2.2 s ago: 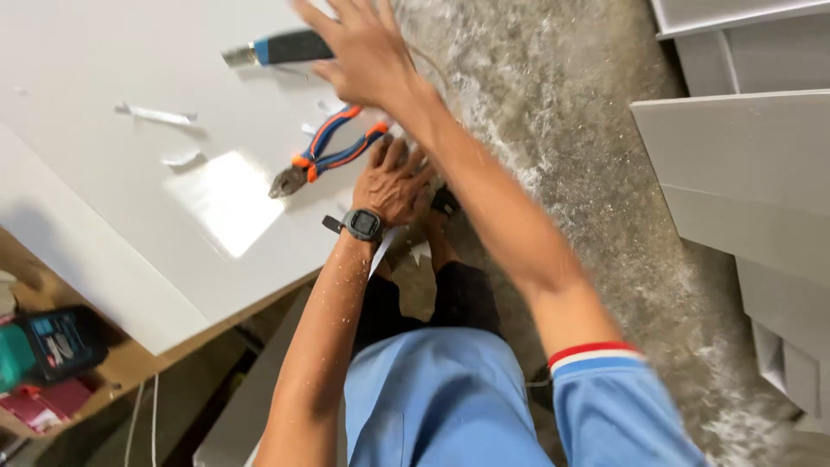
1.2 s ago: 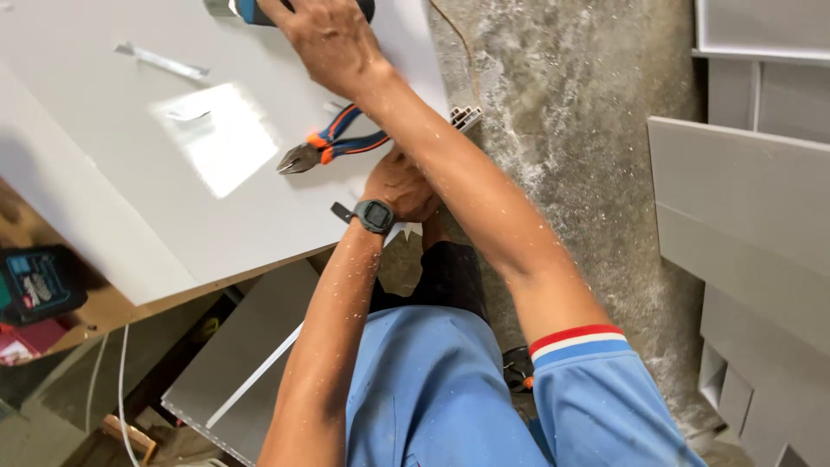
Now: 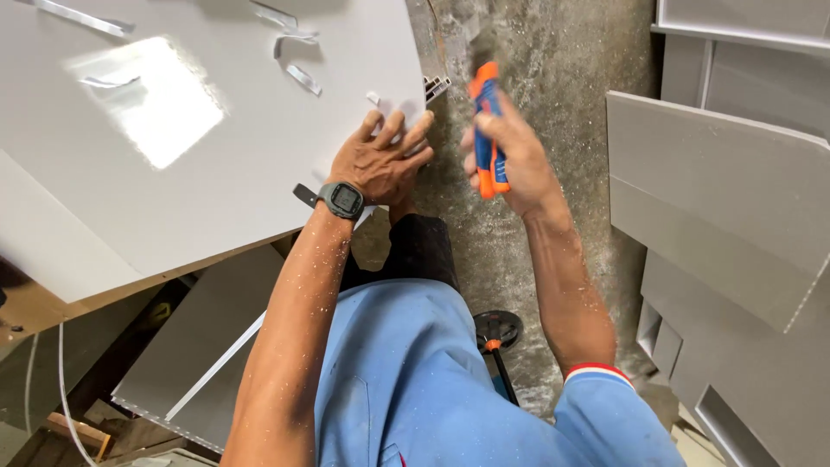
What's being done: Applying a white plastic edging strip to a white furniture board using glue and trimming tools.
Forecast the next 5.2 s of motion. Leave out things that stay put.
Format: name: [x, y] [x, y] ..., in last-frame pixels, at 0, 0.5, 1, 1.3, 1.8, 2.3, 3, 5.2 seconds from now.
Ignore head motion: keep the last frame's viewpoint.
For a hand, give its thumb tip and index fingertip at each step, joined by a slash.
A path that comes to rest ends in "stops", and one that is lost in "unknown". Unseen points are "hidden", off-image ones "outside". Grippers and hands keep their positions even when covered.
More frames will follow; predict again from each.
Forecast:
orange and blue pliers: [488, 110] [450, 130] [440, 121] [435, 115] [422, 106] [122, 113] [113, 196] hidden
long white plastic edging strip: [363, 217] [366, 219] [364, 221] [367, 218] [277, 306] [289, 314] [372, 276] hidden
left hand: [402, 178]/[427, 149] [408, 174]/[430, 150] [409, 168]/[428, 146] [410, 169]/[431, 146] [407, 165]/[431, 148] [373, 228]/[366, 196] [369, 301]/[364, 297] [419, 218]/[407, 206]
right hand: [486, 118]/[475, 91] [456, 143]/[456, 101] [434, 113]/[438, 90] [428, 110]/[440, 77] [410, 115]/[429, 62] [153, 98]/[127, 75] [378, 165]/[373, 116] [339, 131]/[352, 141]

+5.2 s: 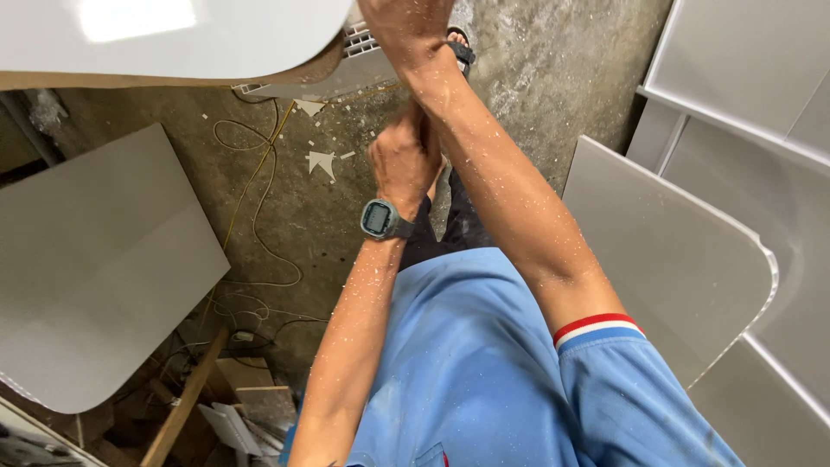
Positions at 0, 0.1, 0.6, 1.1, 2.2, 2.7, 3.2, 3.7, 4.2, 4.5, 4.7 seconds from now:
long white plastic edging strip: hidden hidden [426, 119] [421, 98] [428, 94] [456, 47] [472, 58] [501, 68] [514, 70] stops
left hand: [430, 114]/[423, 94] [432, 114]/[423, 101] [436, 116]/[425, 87] [432, 110]/[424, 76] [441, 115]/[428, 71] [459, 104]/[446, 57] [479, 129]/[461, 85] [500, 128]/[494, 81] [509, 129]/[506, 79] stops
right hand: outside/[388, 4] outside/[390, 1] outside outside outside outside outside outside outside outside outside

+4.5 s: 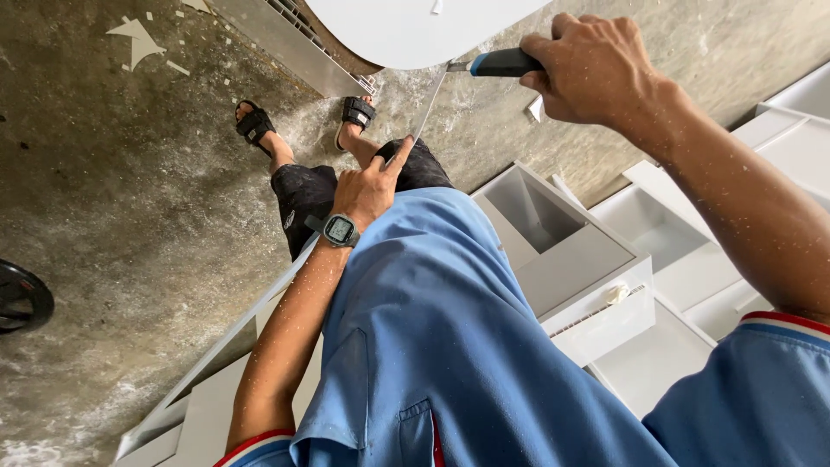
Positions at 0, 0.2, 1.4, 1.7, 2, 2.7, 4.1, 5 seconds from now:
black and blue utility knife: [503, 62] [500, 58] [473, 68] [484, 75] [539, 8] hidden hidden hidden
long white plastic edging strip: [418, 135] [417, 135] [408, 129] [394, 127] [261, 233] [327, 101] [342, 56] [323, 21]
left hand: [390, 176]/[410, 139] [390, 175]/[411, 137] [387, 171]/[402, 132] [375, 160]/[385, 129] [346, 132]/[334, 96] [317, 105]/[315, 67] [262, 22]/[258, 16] [263, 3]/outside
right hand: [529, 77]/[532, 51] [525, 72]/[534, 50] [486, 95]/[499, 45] [508, 91]/[511, 58] [541, 15]/outside unknown

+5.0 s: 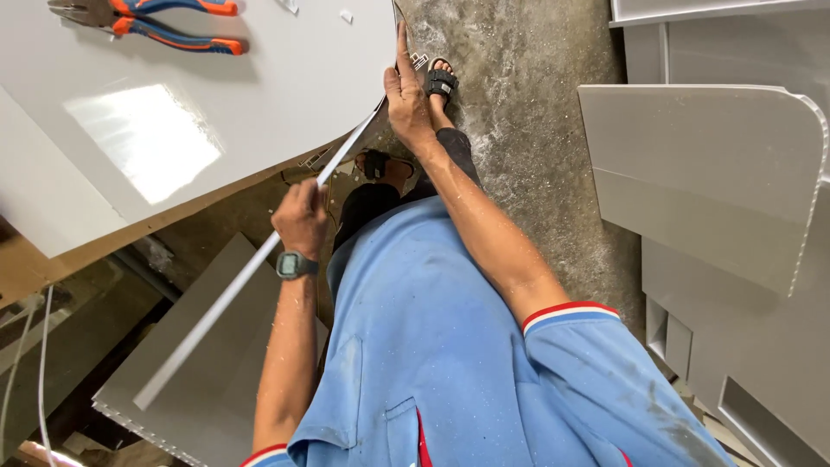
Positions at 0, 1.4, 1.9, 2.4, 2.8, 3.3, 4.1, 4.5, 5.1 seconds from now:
orange and blue pliers: [153, 21] [153, 21] [153, 21] [153, 21] [153, 21] [153, 21] [488, 17] [469, 26] [453, 34]
long white plastic edging strip: [345, 149] [357, 150] [374, 166] [381, 162] [379, 132] [341, 179] [349, 165] [359, 161] [359, 164]
left hand: [323, 185]/[317, 186] [283, 204]/[278, 210] [301, 217]/[287, 216] [299, 212]/[290, 208] [296, 203]/[290, 203] [323, 195]/[315, 199] [322, 187]/[314, 193] [326, 189]/[317, 197] [326, 191]/[321, 198]
right hand: [385, 72]/[404, 30] [403, 31]/outside outside outside outside [307, 44]/outside outside/[460, 12] outside/[448, 17] [475, 3]/[441, 3]

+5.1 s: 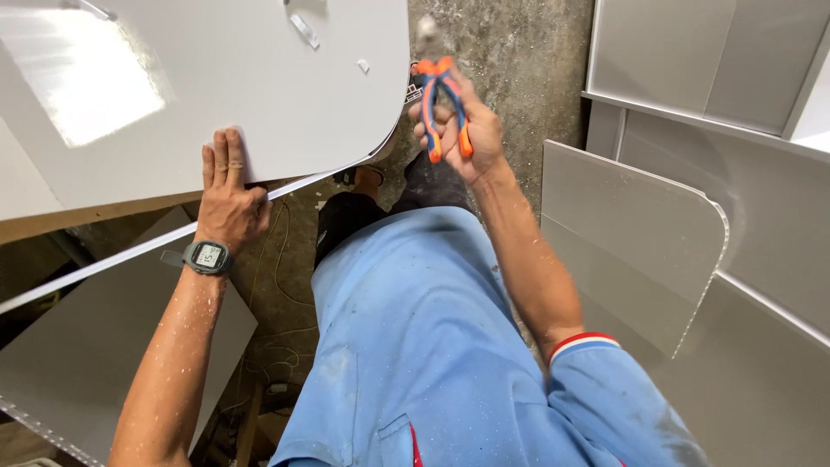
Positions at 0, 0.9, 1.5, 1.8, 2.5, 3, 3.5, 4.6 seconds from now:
orange and blue pliers: [438, 93] [310, 77] [289, 106] stops
long white plastic edging strip: [309, 180] [307, 185] [376, 208] [381, 211] [386, 214] [394, 212] [397, 211] [373, 206]
left hand: [264, 198]/[256, 204] [278, 200]/[273, 205] [352, 243]/[348, 225] [388, 223]/[373, 209] [390, 219]/[381, 202] [396, 221]/[387, 207] [397, 221]/[391, 205] [373, 207]/[366, 193]
right hand: [465, 79]/[434, 63] [309, 125]/[296, 73] [394, 68]/[384, 56] [381, 107]/[370, 60] [396, 108]/[381, 64] [394, 102]/[377, 73] [392, 104]/[375, 71] [352, 151]/[339, 117]

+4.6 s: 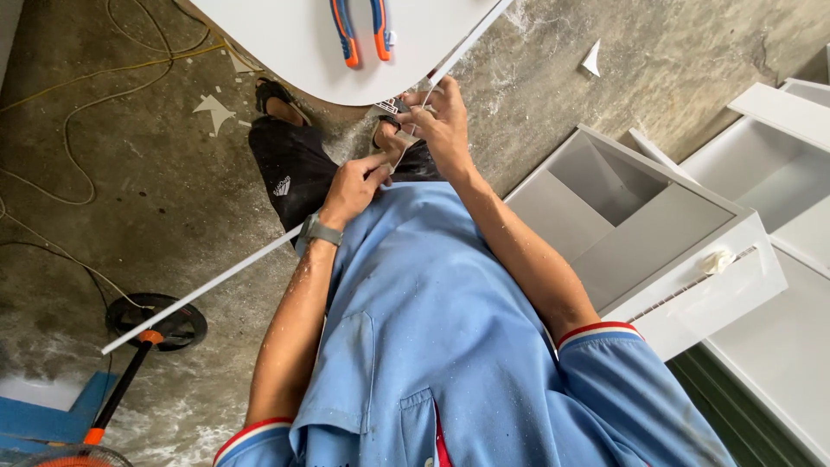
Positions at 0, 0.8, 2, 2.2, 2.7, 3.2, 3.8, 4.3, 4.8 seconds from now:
long white plastic edging strip: [389, 166] [373, 153] [408, 149] [409, 141] [406, 138] [410, 133] [406, 138] stops
left hand: [388, 167]/[390, 151] [370, 156]/[376, 152] [399, 153]/[399, 146] [400, 150]/[399, 143] [399, 145]/[401, 139] stops
right hand: [415, 108]/[428, 74] [428, 91]/[433, 63] [453, 77]/[443, 76] [455, 76]/[457, 73] [470, 58]/[468, 58] [471, 67]/[472, 75] [478, 79]/[488, 82] [468, 75]/[457, 75] [477, 75]/[464, 72]

